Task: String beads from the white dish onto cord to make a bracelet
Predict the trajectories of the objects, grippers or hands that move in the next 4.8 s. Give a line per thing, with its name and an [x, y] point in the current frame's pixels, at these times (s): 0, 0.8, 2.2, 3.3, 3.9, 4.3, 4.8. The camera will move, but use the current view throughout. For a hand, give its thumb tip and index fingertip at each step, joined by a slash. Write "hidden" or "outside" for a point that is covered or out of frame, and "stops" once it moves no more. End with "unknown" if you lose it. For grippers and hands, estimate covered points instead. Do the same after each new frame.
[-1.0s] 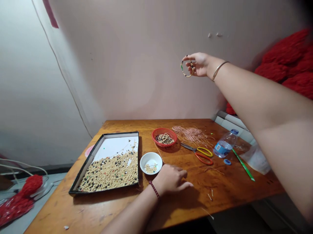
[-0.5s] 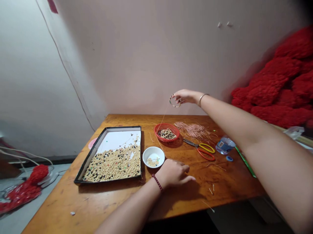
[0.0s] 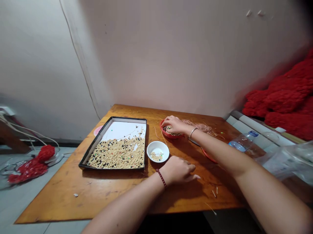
single pink cord: [156, 132] [169, 124] [162, 136] [165, 137] [184, 155] [191, 159] [180, 187]
left hand: [199, 178]/[188, 171] [197, 173]/[188, 170] [194, 170]/[189, 169] [200, 181]/[192, 176] [216, 212]/[206, 203] [203, 209]/[201, 198] [176, 227]/[178, 209]
right hand: [168, 130]/[163, 127] [180, 117]/[180, 118] [196, 133]/[197, 133] [173, 148]/[167, 144] [198, 173]/[189, 165] [202, 179]/[193, 169] [185, 229]/[176, 197]

